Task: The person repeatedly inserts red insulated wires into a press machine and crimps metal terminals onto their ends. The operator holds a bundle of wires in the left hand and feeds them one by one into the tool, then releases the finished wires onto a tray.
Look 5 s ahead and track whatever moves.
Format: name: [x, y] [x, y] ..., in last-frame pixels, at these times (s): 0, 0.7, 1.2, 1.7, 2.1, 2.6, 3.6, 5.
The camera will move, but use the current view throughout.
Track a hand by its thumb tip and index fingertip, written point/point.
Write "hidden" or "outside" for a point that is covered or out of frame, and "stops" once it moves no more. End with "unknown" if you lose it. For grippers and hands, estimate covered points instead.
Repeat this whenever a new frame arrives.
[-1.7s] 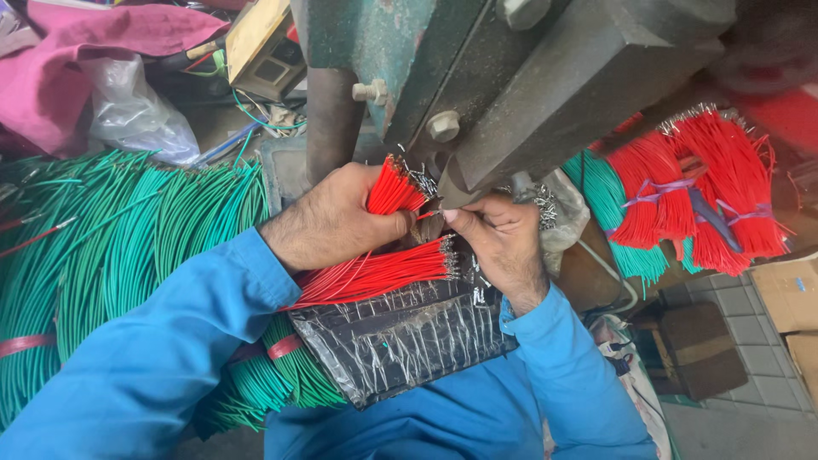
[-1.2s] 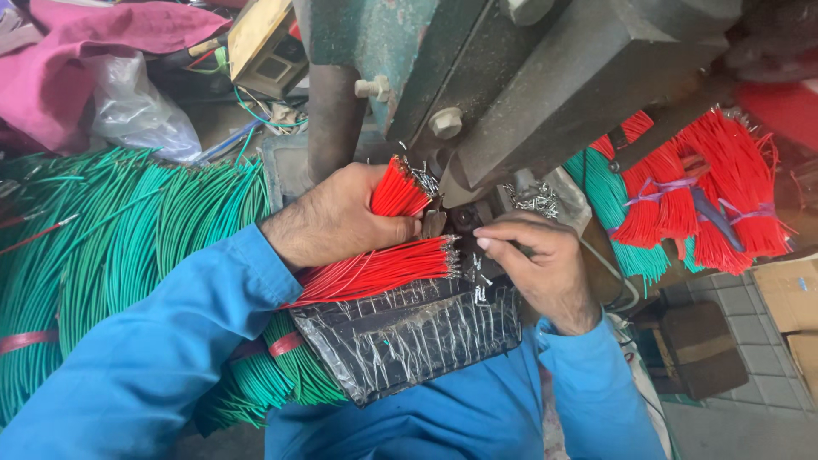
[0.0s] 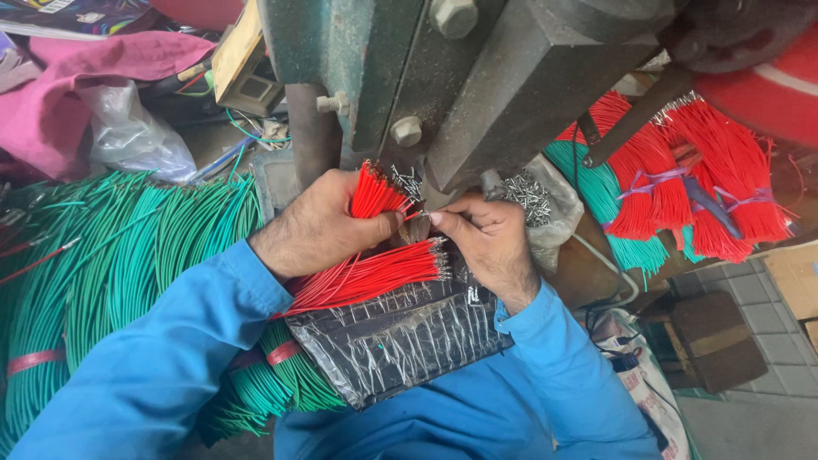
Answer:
left hand: [397, 221]/[398, 220] [407, 234]/[407, 223] [402, 233]/[407, 223] [401, 230]/[402, 224] [400, 229]/[402, 223] [398, 228]/[401, 221] [406, 240]/[405, 224] [405, 236]/[407, 216]
right hand: [437, 218]/[433, 215] [482, 254]/[473, 244] [471, 235]/[461, 226] [442, 218]/[439, 216] [437, 222]/[435, 218] [438, 218]/[433, 214] [458, 278]/[460, 263] [467, 288]/[466, 269]

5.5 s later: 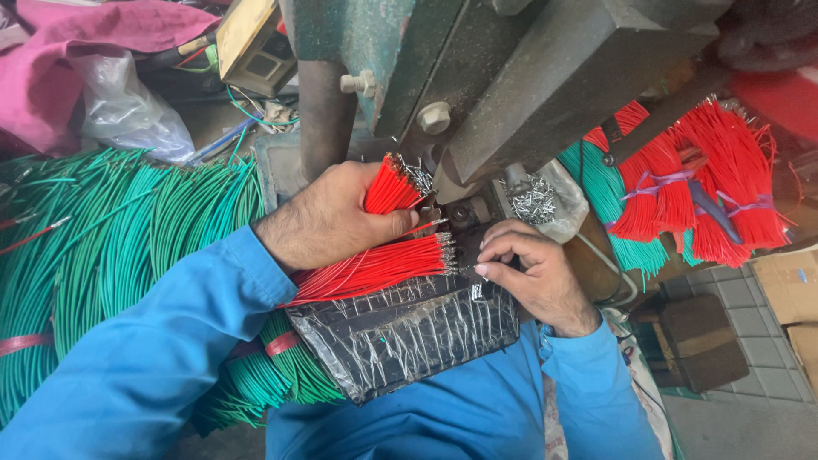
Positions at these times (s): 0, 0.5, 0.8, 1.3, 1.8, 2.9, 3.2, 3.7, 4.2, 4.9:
left hand: [414, 221]/[412, 205] [412, 224]/[410, 213] [413, 225]/[409, 212] [406, 216]/[407, 211] [402, 206]/[400, 205] [408, 215]/[409, 206] [420, 233]/[419, 223] [416, 221]/[416, 208] stops
right hand: [480, 271]/[483, 261] [492, 230]/[487, 217] [477, 205]/[468, 198] [454, 203]/[450, 201] [450, 203]/[446, 198] [450, 218]/[444, 209] [496, 267]/[489, 253] [489, 246]/[489, 236] [463, 209]/[452, 205] [452, 210]/[450, 206]

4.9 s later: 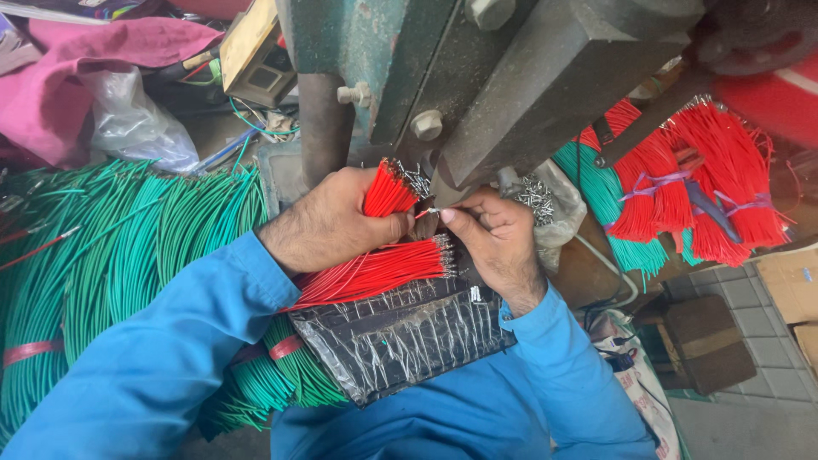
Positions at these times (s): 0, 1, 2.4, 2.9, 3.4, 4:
bundle of red wires: [387, 194] [385, 202] [386, 202] [386, 202] [385, 204] [393, 238]
left hand: [407, 226]/[408, 216] [406, 234]/[402, 216] [402, 236]/[403, 217] [401, 235]/[401, 220] [398, 234]/[401, 220] [403, 265]/[408, 247]
right hand: [447, 215]/[445, 211] [448, 224]/[445, 211] [445, 227]/[442, 213] [448, 224]/[445, 212] [441, 243]/[441, 217] [469, 257]/[470, 242]

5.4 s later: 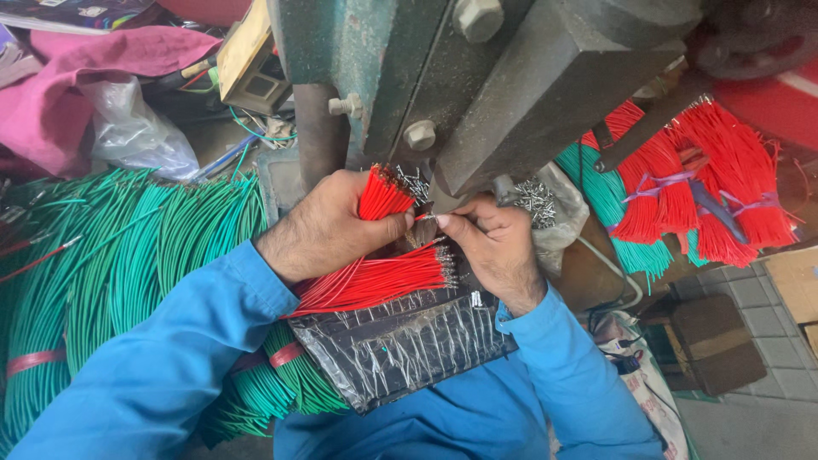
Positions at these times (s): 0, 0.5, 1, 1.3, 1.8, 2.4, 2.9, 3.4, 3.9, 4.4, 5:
left hand: [408, 221]/[406, 215] [414, 233]/[411, 224] [411, 227]/[414, 217] [400, 225]/[407, 217] [401, 224]/[409, 215] [411, 229]/[416, 219] [415, 232]/[412, 222] [408, 222]/[412, 213] [417, 235]/[410, 220] stops
right hand: [444, 221]/[440, 216] [455, 235]/[448, 224] [478, 246]/[474, 236] [454, 218]/[450, 213] [445, 219]/[444, 219] [480, 293]/[482, 281] [481, 225]/[473, 216] [447, 218]/[444, 214] [477, 246]/[469, 237] [490, 263]/[486, 251] [493, 258]/[492, 250]

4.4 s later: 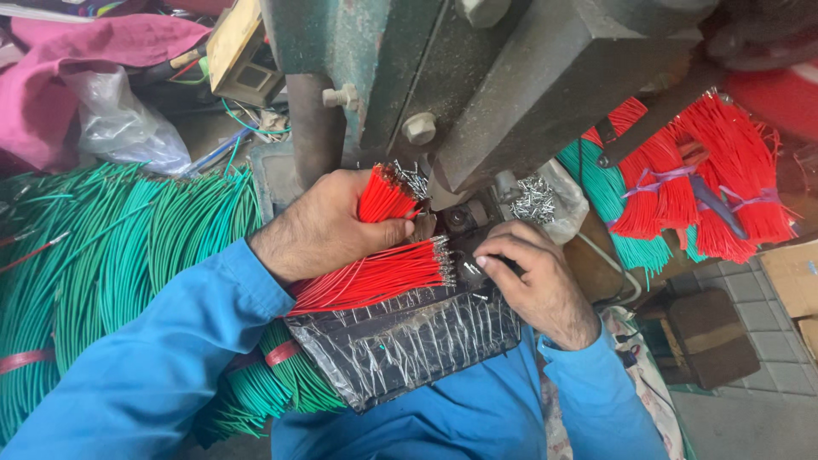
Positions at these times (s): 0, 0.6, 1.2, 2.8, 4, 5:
right hand: [485, 263]/[482, 251] [489, 257]/[487, 250] [452, 220]/[451, 212] [451, 217]/[452, 212] [451, 217]/[452, 213] [448, 214]/[445, 213]

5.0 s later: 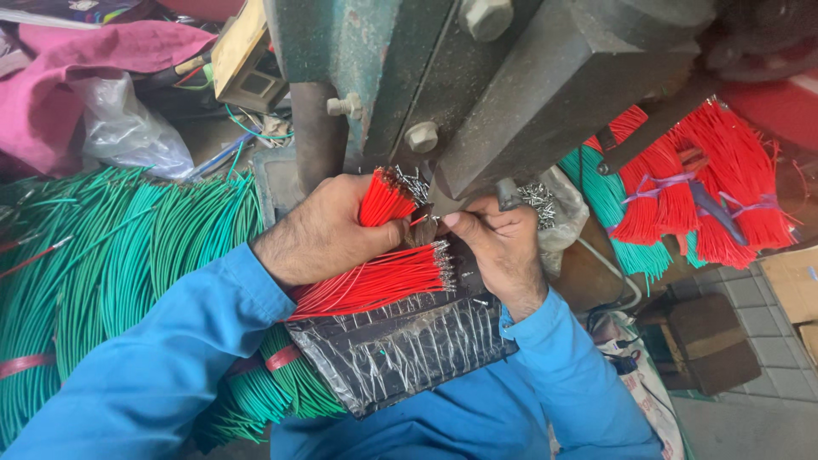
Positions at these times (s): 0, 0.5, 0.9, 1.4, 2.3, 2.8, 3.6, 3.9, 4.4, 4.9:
right hand: [449, 219]/[446, 218] [442, 218]/[437, 215] [443, 220]/[438, 220] [474, 275]/[468, 264] [440, 220]/[438, 218] [487, 298]/[482, 283] [455, 222]/[450, 218] [449, 216]/[443, 216] [440, 221]/[435, 216] [445, 230]/[441, 224]

